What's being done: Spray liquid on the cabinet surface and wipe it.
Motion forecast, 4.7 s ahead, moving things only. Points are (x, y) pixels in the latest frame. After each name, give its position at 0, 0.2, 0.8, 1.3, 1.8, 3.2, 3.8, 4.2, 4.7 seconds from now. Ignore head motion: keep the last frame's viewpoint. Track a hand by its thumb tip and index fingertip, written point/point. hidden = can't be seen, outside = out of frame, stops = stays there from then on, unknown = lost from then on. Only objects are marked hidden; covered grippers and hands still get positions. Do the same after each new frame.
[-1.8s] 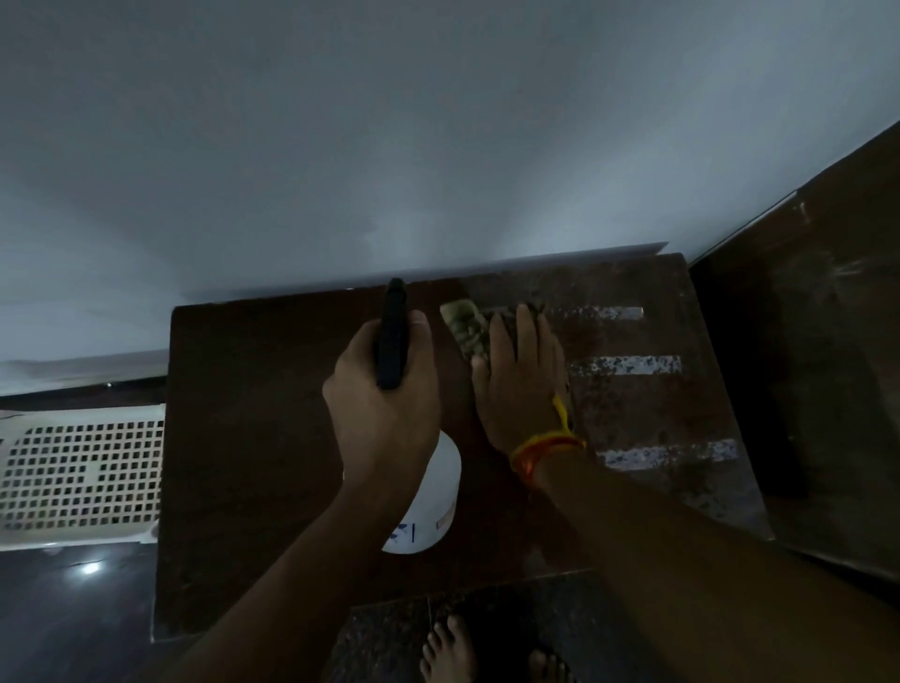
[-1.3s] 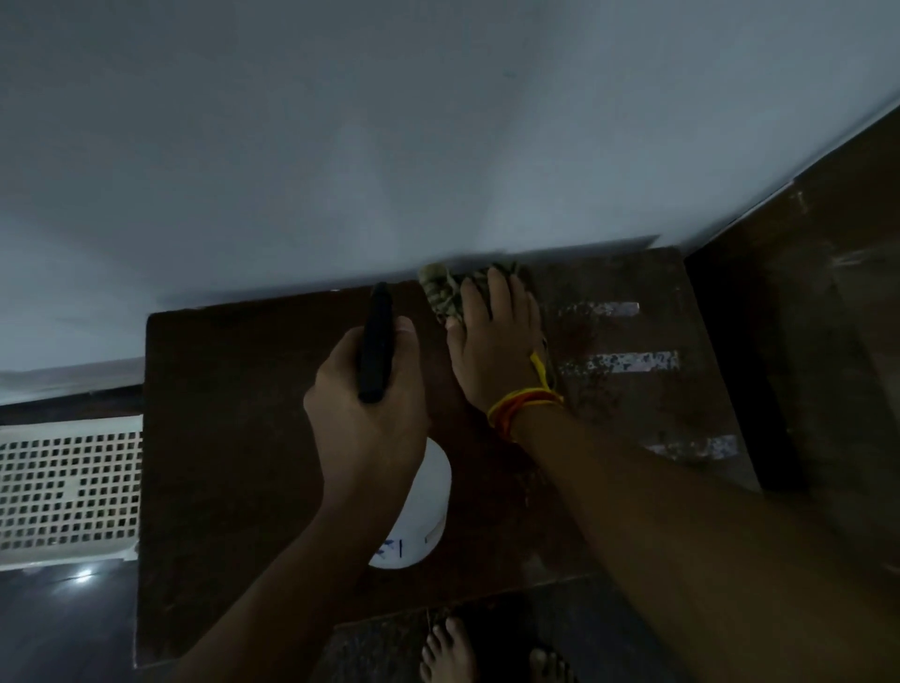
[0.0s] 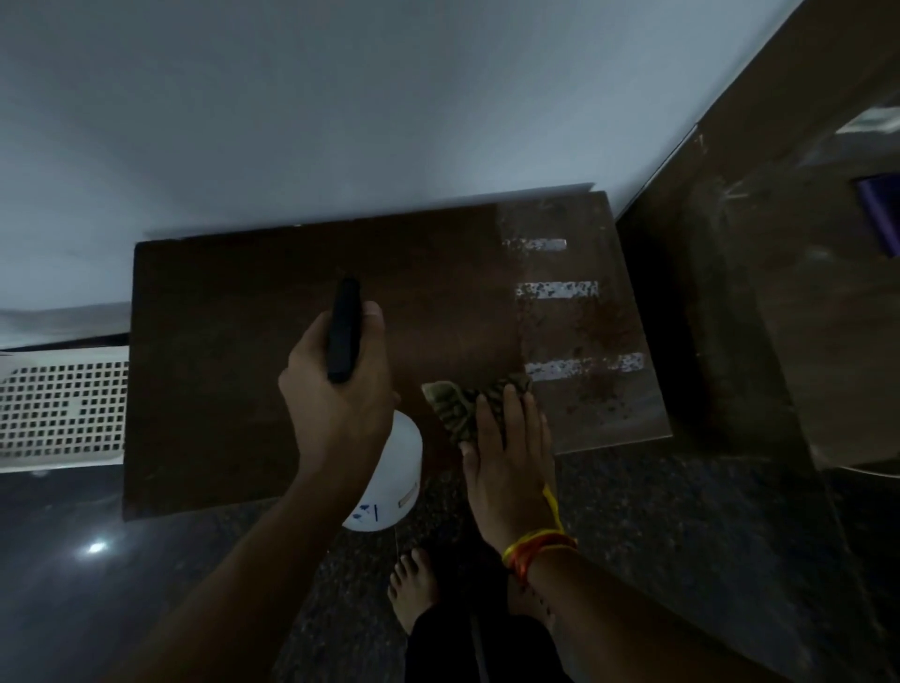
white spray bottle with black trigger head: (370, 427) (402, 437) (467, 456) (478, 420) (474, 400) (461, 327) (466, 315) (466, 303) (460, 323)
olive checked cleaning cloth: (478, 408) (503, 413) (520, 393) (525, 382) (526, 361) (506, 221) (503, 212) (509, 203) (548, 202)
left hand: (368, 301)/(379, 335) (398, 312)/(409, 343) (464, 330)/(476, 364) (474, 301)/(485, 334) (471, 283)/(481, 319) (463, 217)/(473, 247) (471, 208)/(477, 232) (472, 202)/(490, 217) (464, 219)/(469, 251)
right hand: (470, 449)/(487, 405) (497, 451)/(515, 407) (512, 429)/(530, 385) (516, 420)/(534, 376) (517, 394)/(534, 357) (495, 246)/(509, 214) (491, 237)/(506, 206) (495, 226)/(509, 196) (532, 226)/(546, 194)

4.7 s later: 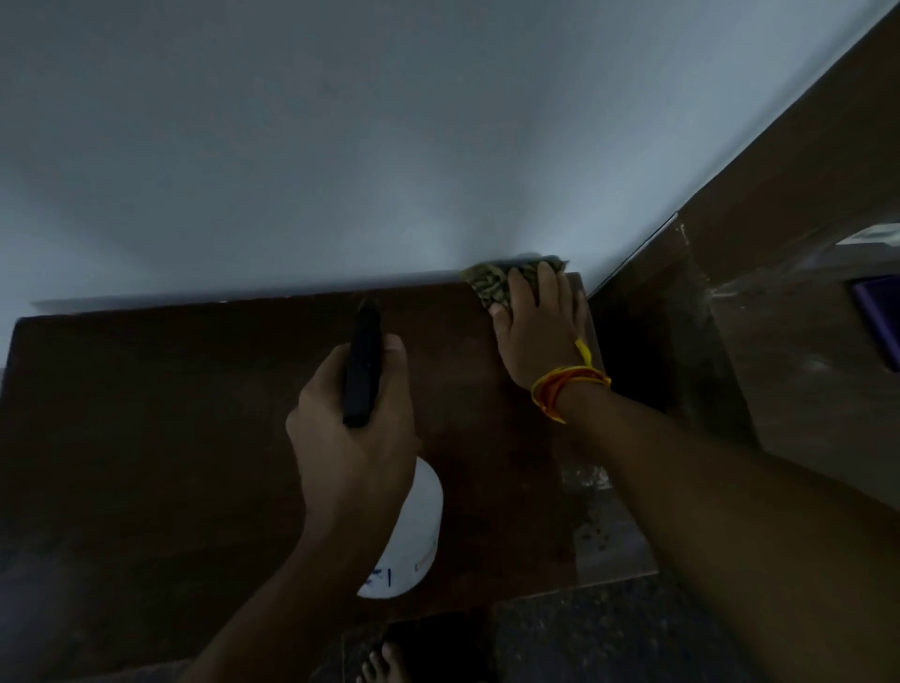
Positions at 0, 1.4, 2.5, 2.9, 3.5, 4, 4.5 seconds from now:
white spray bottle with black trigger head: (387, 476) (477, 638) outside outside outside outside outside
olive checked cleaning cloth: (516, 282) (560, 368) (577, 503) (588, 520) (587, 494) (589, 447) (586, 518)
left hand: (397, 338)/(404, 374) (483, 466)/(490, 522) (453, 587)/(466, 637) (472, 602)/(480, 648) (470, 557)/(478, 609) (467, 534)/(480, 584) (417, 678)/outside
right hand: (498, 307)/(514, 272) (542, 405)/(558, 362) (553, 549)/(580, 501) (564, 563)/(587, 513) (564, 538)/(589, 489) (564, 485)/(589, 442) (568, 560)/(587, 513)

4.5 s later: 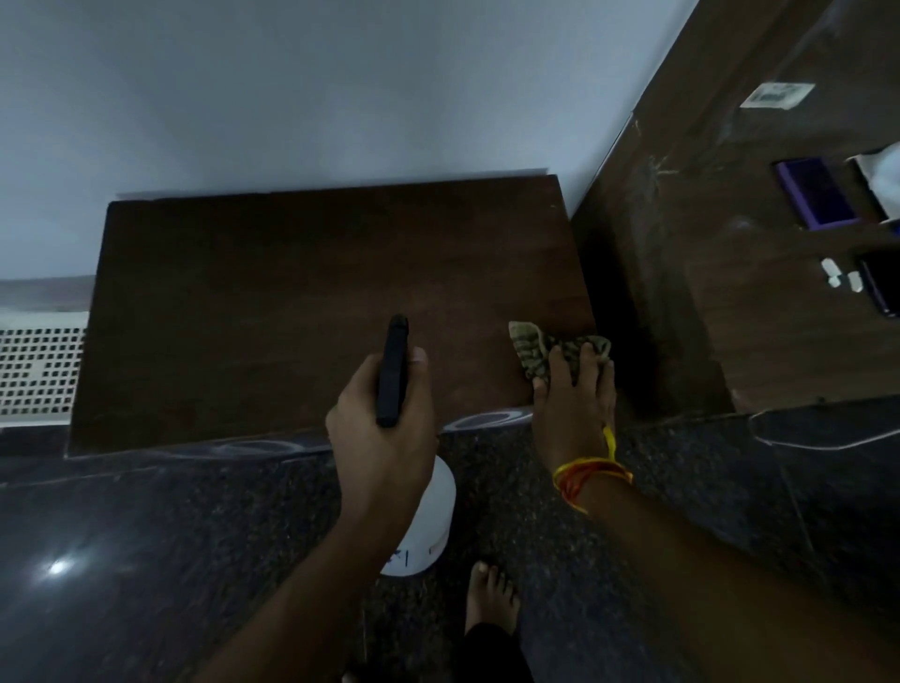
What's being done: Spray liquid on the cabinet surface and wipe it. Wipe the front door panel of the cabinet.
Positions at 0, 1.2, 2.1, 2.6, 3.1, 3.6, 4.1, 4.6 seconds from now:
white spray bottle with black trigger head: (409, 470) (393, 620) (358, 572) (312, 612) (283, 648) (247, 668) (227, 674) (261, 650)
olive checked cleaning cloth: (557, 353) (512, 360) (470, 361) (413, 430) (379, 510) (358, 533) (346, 536) (340, 533)
left hand: (418, 349)/(425, 390) (391, 515)/(401, 530) (350, 506)/(360, 515) (296, 546)/(309, 567) (277, 583)/(287, 605) (226, 608)/(243, 618) (211, 606)/(226, 627) (259, 583)/(265, 610)
right hand: (542, 384)/(559, 353) (503, 382)/(512, 351) (469, 360)/(471, 338) (416, 430)/(413, 400) (381, 509)/(386, 486) (362, 538)/(367, 511) (347, 542)/(351, 514) (340, 534)/(349, 511)

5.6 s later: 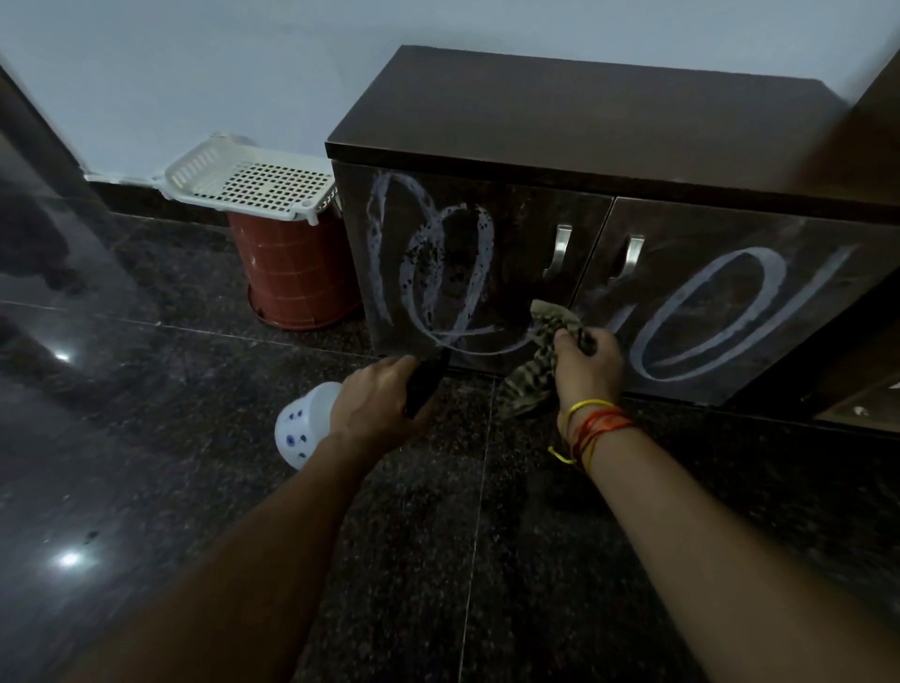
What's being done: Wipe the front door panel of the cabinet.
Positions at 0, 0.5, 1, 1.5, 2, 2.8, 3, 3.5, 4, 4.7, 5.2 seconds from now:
white spray bottle with black trigger head: (343, 413) (324, 401) (361, 403) (386, 481) (399, 414) (388, 409) (386, 411) (379, 401) (368, 404) (356, 405) (339, 406)
olive checked cleaning cloth: (544, 355) (531, 317) (516, 311) (523, 338) (490, 213) (431, 265) (407, 190) (396, 196) (369, 189) (362, 244) (368, 280)
left hand: (433, 389)/(420, 369) (400, 355)/(382, 365) (385, 314)/(381, 352) (388, 386)/(396, 415) (398, 333)/(406, 362) (390, 336)/(395, 364) (387, 341)/(393, 369) (386, 335)/(390, 362) (377, 337)/(383, 367) (368, 341)/(370, 366) (348, 342)/(351, 368)
right hand: (564, 329)/(570, 333) (544, 294)/(557, 294) (527, 286)/(545, 282) (534, 311)/(554, 305) (490, 241)/(479, 205) (453, 280)/(427, 249) (444, 205)/(410, 170) (431, 207)/(395, 171) (401, 196)/(373, 162) (387, 263)/(360, 226) (394, 293)/(370, 269)

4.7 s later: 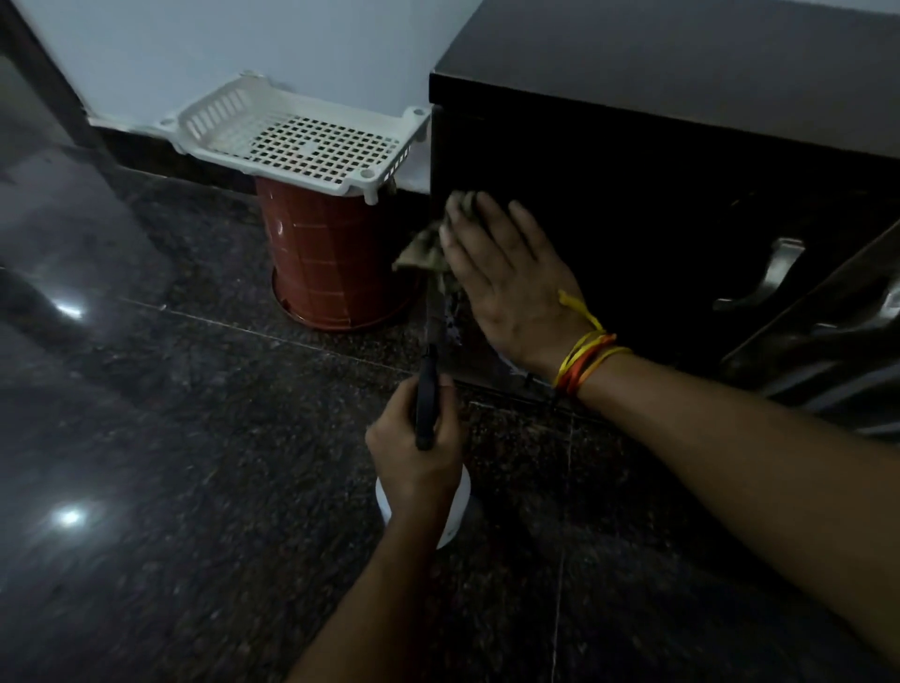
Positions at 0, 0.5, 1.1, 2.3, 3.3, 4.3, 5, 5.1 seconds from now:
white spray bottle with black trigger head: (423, 473) (398, 472) (382, 464) (378, 453) (411, 451) (426, 448) (443, 432) (454, 427)
olive checked cleaning cloth: (449, 239) (444, 289) (433, 333) (437, 378) (466, 375) (489, 353) (535, 363) (548, 365)
left hand: (442, 378)/(447, 418) (414, 377)/(418, 416) (401, 370)/(408, 400) (399, 363)/(402, 401) (428, 362)/(428, 402) (447, 353)/(452, 388) (463, 336)/(461, 374) (477, 331)/(476, 365)
right hand: (481, 269)/(450, 213) (478, 310)/(449, 273) (464, 357)/(434, 319) (460, 401)/(437, 372) (484, 393)/(460, 364) (515, 362)/(492, 332) (561, 381)/(565, 344) (559, 387)/(574, 352)

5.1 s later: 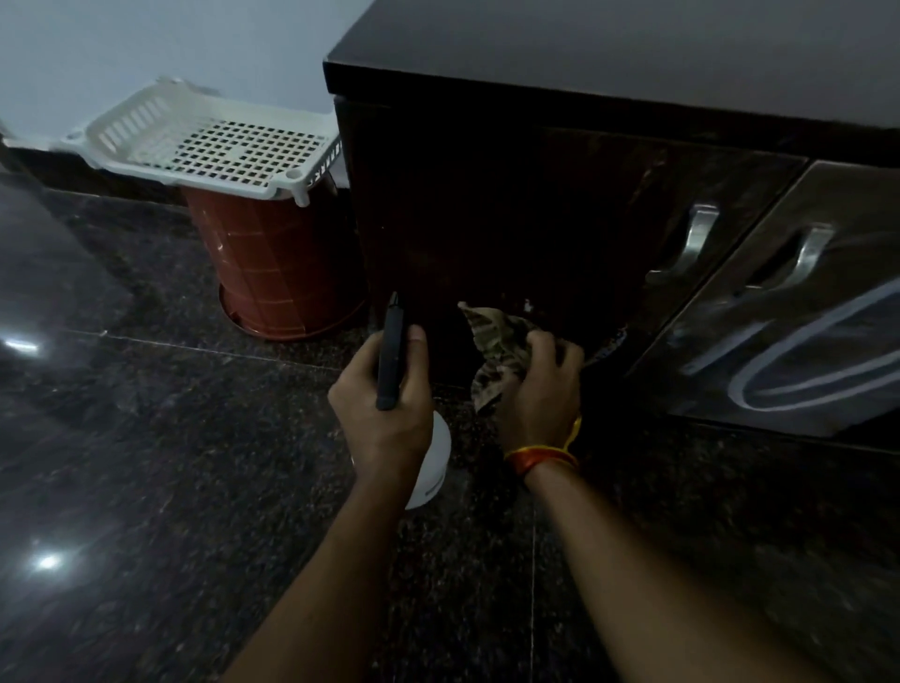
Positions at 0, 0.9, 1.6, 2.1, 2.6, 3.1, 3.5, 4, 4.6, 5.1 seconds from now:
white spray bottle with black trigger head: (401, 425) (397, 431) (422, 414) (436, 412) (433, 411) (432, 410) (419, 407) (400, 399) (380, 396) (355, 404)
olive checked cleaning cloth: (502, 352) (504, 317) (540, 289) (562, 232) (590, 181) (609, 170) (606, 168) (555, 162) (492, 144) (388, 127)
left hand: (414, 325)/(420, 360) (404, 335)/(414, 367) (446, 305)/(454, 340) (457, 300)/(467, 340) (457, 299)/(460, 343) (450, 297)/(462, 335) (433, 295)/(445, 333) (417, 278)/(429, 321) (396, 274)/(410, 315) (367, 284)/(386, 329)
right hand: (515, 373)/(527, 337) (504, 339)/(527, 313) (540, 302)/(567, 280) (556, 239)/(594, 221) (582, 201)/(628, 181) (599, 196)/(640, 168) (624, 188)/(632, 128) (584, 178)/(570, 111) (520, 165)/(512, 105) (420, 157)/(399, 96)

